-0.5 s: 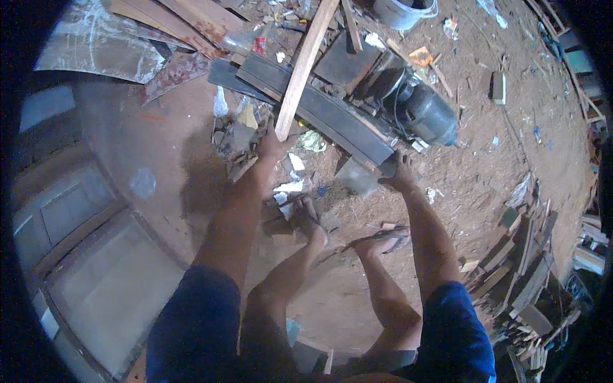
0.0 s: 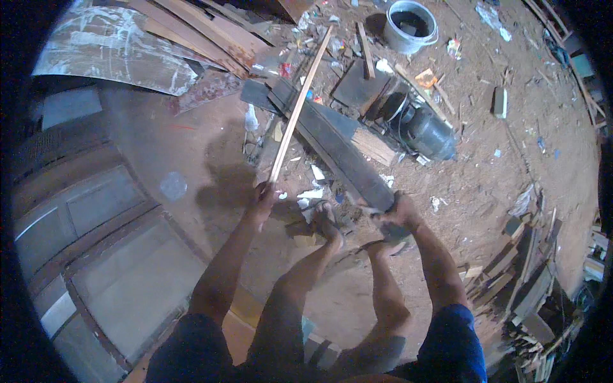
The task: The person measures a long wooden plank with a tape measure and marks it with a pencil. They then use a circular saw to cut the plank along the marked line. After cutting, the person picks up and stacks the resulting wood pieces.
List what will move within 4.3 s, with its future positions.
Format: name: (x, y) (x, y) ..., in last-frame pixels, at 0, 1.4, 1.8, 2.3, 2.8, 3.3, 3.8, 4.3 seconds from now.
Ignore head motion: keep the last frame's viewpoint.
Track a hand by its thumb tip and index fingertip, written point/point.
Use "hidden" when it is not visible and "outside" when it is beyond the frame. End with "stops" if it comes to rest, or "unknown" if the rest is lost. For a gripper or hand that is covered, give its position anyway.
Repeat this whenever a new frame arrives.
pale thin wooden strips: (300, 101) (284, 102) (248, 83) (256, 68) outside (371, 1) stops
thick dark grey plank: (335, 150) (357, 225) (366, 231) (372, 225) (378, 225) (414, 350) hidden hidden
left hand: (274, 185)/(275, 187) (247, 143)/(246, 155) (212, 72)/(233, 78) (217, 84)/(228, 93) (261, 49)/(238, 13) (380, 239)/(411, 257) unknown
right hand: (377, 218)/(395, 197) (373, 298)/(375, 282) (375, 304)/(379, 291) (379, 299)/(388, 277) (384, 292)/(397, 276) outside outside unknown

